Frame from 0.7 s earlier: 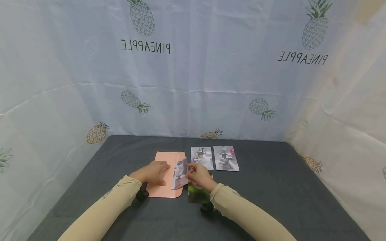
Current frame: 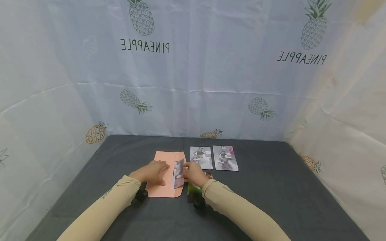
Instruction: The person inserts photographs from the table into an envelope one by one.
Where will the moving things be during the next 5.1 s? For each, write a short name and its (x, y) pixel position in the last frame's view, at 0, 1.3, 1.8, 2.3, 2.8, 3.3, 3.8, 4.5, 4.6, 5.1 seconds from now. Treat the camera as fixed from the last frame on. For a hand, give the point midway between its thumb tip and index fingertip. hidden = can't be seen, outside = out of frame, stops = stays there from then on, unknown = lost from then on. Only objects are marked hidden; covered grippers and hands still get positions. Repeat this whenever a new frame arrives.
right hand: (181, 173) (177, 177) (176, 178) (176, 179) (176, 178) (179, 173) (199, 167) (212, 179) stops

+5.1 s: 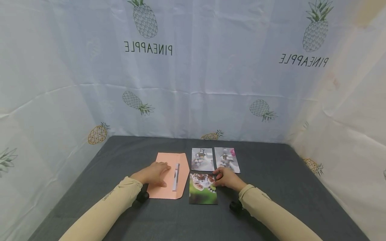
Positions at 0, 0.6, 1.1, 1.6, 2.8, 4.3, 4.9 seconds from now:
green tiger photograph: (203, 189) (204, 186) (205, 187) (207, 182) (197, 168) (192, 168) (192, 168)
right hand: (213, 182) (214, 182) (213, 181) (214, 174) (204, 159) (197, 157) (196, 157)

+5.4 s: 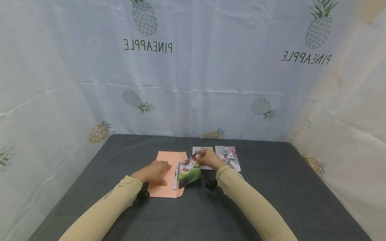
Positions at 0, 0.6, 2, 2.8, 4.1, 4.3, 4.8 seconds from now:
green tiger photograph: (189, 171) (187, 174) (184, 176) (182, 176) (180, 176) stops
right hand: (196, 159) (194, 164) (188, 172) (185, 175) (179, 177) stops

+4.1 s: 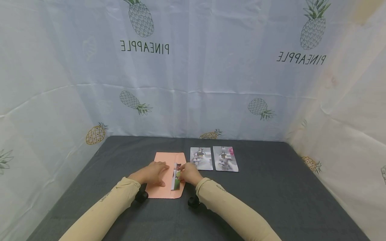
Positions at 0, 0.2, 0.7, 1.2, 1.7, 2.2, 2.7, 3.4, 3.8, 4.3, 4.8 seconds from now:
right hand: (177, 178) (176, 177) (176, 178) (176, 178) (175, 178) (176, 177) (176, 178) (179, 170) (204, 159) (232, 155) (237, 162)

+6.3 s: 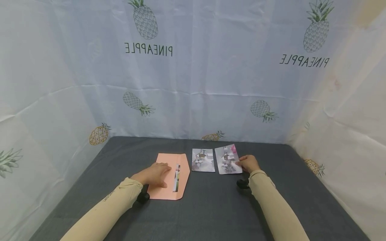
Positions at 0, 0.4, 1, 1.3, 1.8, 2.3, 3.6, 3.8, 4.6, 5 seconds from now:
gray photograph with pink corner: (228, 159) (231, 159) (220, 157) (210, 159) (198, 166) (193, 170) (190, 174) (188, 174) (186, 174) (185, 174)
right hand: (239, 164) (241, 161) (229, 159) (219, 162) (206, 168) (200, 170) (196, 174) (195, 175) (192, 178) (190, 178)

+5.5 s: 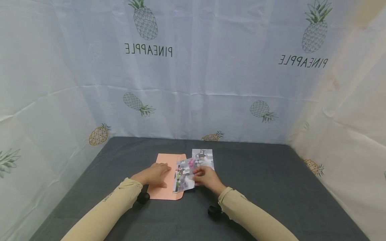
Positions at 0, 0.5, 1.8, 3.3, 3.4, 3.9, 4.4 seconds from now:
right hand: (192, 178) (190, 179) (185, 177) (179, 181) stops

